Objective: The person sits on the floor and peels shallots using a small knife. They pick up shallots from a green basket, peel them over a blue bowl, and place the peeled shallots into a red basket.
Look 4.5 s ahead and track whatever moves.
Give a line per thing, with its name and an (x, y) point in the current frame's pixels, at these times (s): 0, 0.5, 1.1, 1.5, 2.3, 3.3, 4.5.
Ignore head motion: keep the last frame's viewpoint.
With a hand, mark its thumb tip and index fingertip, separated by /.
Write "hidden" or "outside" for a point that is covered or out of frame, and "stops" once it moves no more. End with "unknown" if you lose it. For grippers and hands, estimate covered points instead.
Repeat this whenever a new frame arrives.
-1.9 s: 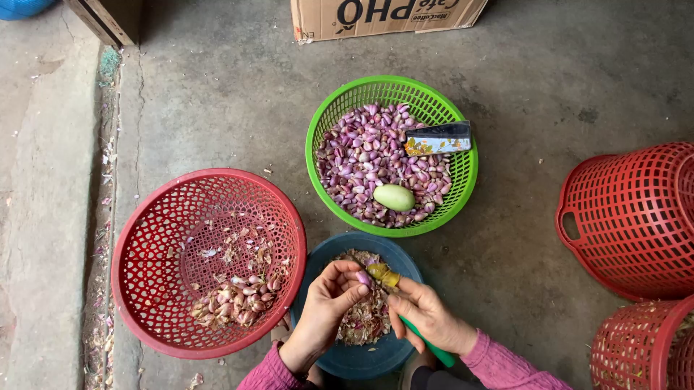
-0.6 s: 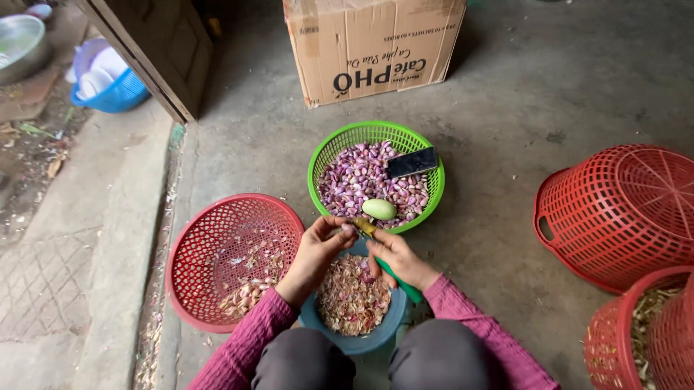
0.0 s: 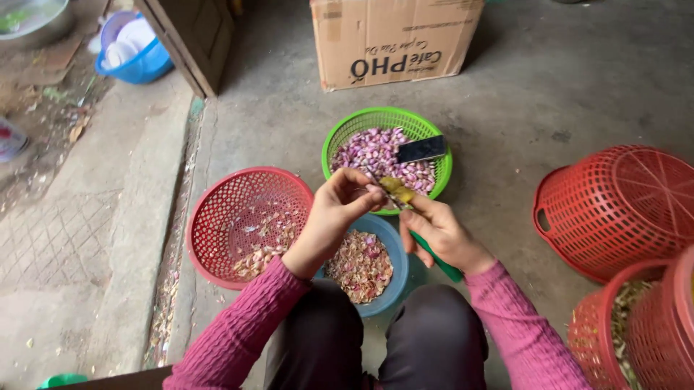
small knife with green handle: (412, 229) (411, 196) (376, 227) (370, 222) (376, 226) (372, 223) (370, 219)
purple shallot: hidden hidden hidden (311, 184) (341, 201) (357, 214) (351, 207)
left hand: (378, 195)/(368, 185) (283, 191)/(288, 189) (279, 252)/(279, 244) (317, 187)/(317, 184) (340, 205)/(340, 199) (360, 220)/(356, 211) (352, 212)/(351, 207)
right hand: (402, 213)/(383, 188) (410, 193)/(407, 224) (380, 234)/(370, 234) (370, 224)/(365, 234) (375, 225)/(365, 211) (370, 219)/(367, 207) (372, 214)/(355, 200)

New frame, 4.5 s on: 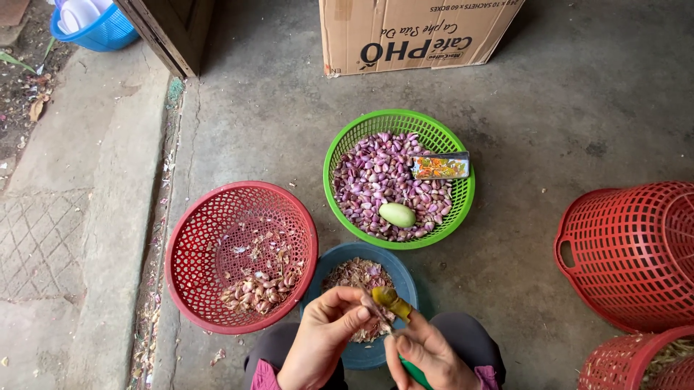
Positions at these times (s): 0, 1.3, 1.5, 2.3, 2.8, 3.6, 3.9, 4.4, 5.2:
left hand: (367, 312)/(366, 301) (363, 312)/(365, 302) (368, 314)/(359, 299) (368, 312)/(362, 290) (369, 316)/(362, 291) (365, 310)/(361, 274) (367, 308)/(364, 287) stops
right hand: (397, 338)/(372, 295) (400, 329)/(370, 301) (388, 338)/(367, 300) (400, 328)/(373, 295) (392, 341)/(369, 297) (398, 325)/(369, 301) (400, 334)/(375, 297) (394, 340)/(373, 300) (397, 329)/(373, 332)

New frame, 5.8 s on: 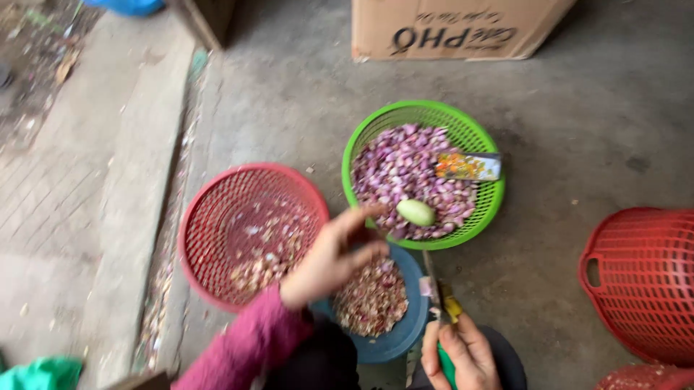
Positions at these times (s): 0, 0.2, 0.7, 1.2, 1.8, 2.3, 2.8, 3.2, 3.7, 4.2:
small knife with green handle: (440, 317) (438, 323) (406, 316) (401, 317) (391, 328) (402, 333) (399, 330) (400, 333) (400, 333) (410, 322)
purple shallot: hidden hidden hidden (285, 240) (366, 310) (383, 333) (369, 287) (370, 295) (371, 296) (393, 320)
left hand: (386, 249)/(389, 209) (277, 212)/(281, 200) (271, 261)/(280, 248) (282, 245)/(282, 238) (376, 325)/(369, 305) (390, 339)/(380, 337) (371, 298)/(365, 270) (374, 300)/(368, 287) (377, 302)/(370, 291) (397, 329)/(392, 317)
right hand: (442, 328)/(420, 320) (444, 331)/(416, 335) (408, 316)/(391, 310) (401, 319)/(389, 289) (392, 336)/(374, 306) (396, 327)/(387, 290) (398, 336)/(383, 299) (396, 338)/(382, 301) (398, 340)/(382, 311) (410, 322)/(401, 304)

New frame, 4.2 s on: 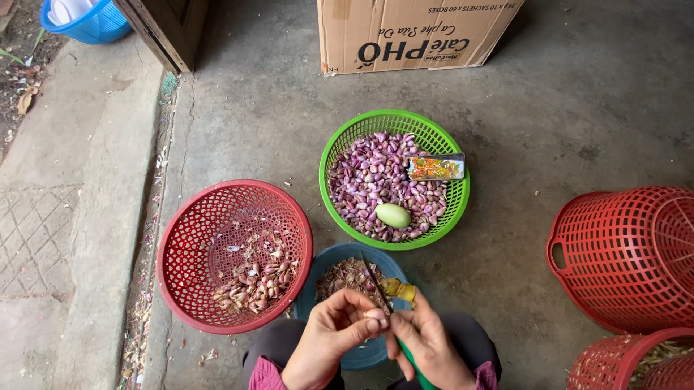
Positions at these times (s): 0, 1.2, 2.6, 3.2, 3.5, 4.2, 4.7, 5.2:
purple shallot: (374, 316) (359, 295) (369, 308) (363, 302) (363, 302) (364, 303) (360, 302) (367, 297)
left hand: (379, 324)/(373, 314) (361, 309)/(359, 274) (366, 315)/(369, 298) (366, 314)/(359, 291) (365, 314)/(358, 291) (367, 315)/(359, 295) (366, 313)/(355, 294) (359, 305)/(366, 283)
right hand: (391, 317)/(382, 301) (397, 319)/(378, 290) (389, 330)/(367, 299) (389, 333)/(363, 295) (388, 331)/(365, 293) (388, 330)/(362, 305) (384, 333)/(363, 320) (400, 311)/(379, 288)

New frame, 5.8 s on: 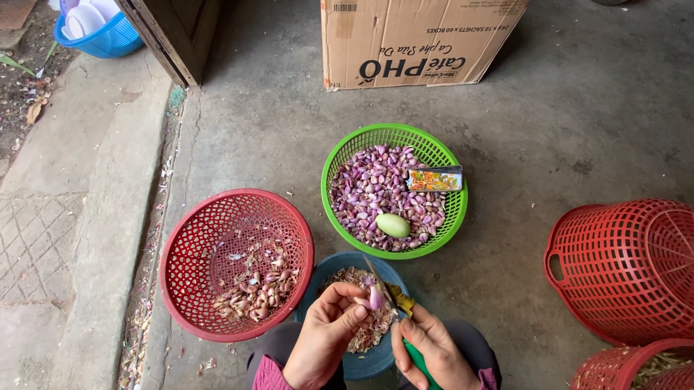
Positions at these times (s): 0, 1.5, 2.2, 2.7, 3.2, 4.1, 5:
small knife with green handle: (399, 320) (418, 312) (407, 318) (423, 314) (395, 305) (375, 335) (376, 331)
purple shallot: (374, 297) (379, 245) (369, 279) hidden hidden hidden hidden
purple shallot: hidden hidden hidden hidden hidden (339, 308) (361, 295)
left hand: (363, 310)/(362, 296) (370, 258)/(378, 237) (365, 285)/(374, 269) (275, 236)/(284, 220) (263, 277)/(258, 272) (351, 313)/(343, 299) (355, 306)/(361, 286)
right hand: (402, 322)/(377, 301) (422, 316)/(405, 283) (410, 318)/(393, 290) (428, 326)/(411, 300) (401, 311)/(386, 296) (375, 344)/(357, 317) (375, 335)/(364, 296)

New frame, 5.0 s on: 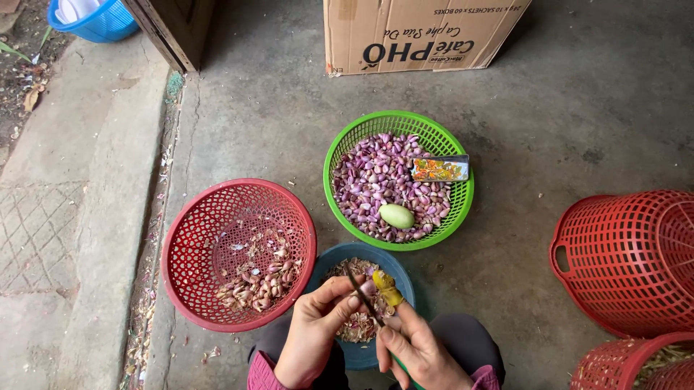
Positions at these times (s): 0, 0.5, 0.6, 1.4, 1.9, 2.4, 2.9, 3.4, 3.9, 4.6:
small knife with green handle: (381, 325) (396, 318) (383, 326) (382, 324) (402, 316) (393, 330) stops
purple shallot: (365, 289) (367, 289) (367, 290) (353, 300) (371, 297) (361, 293) (368, 294) stops
left hand: (359, 300)/(365, 280) (357, 298)/(365, 281) (357, 298)/(363, 282) (358, 302)/(353, 302) (368, 305)/(371, 289) (360, 301)/(359, 289) (368, 304)/(366, 287) (371, 309)/(366, 291) (364, 304)/(363, 287) (364, 304)/(363, 290)
right hand: (379, 329)/(368, 289) (395, 318)/(376, 284) (381, 330)/(368, 291) (381, 334)/(367, 304) (397, 314)/(385, 275) (393, 329)/(367, 296) (399, 326)/(372, 284) (401, 323)/(370, 298) (399, 328)/(370, 290) (395, 328)/(368, 304)

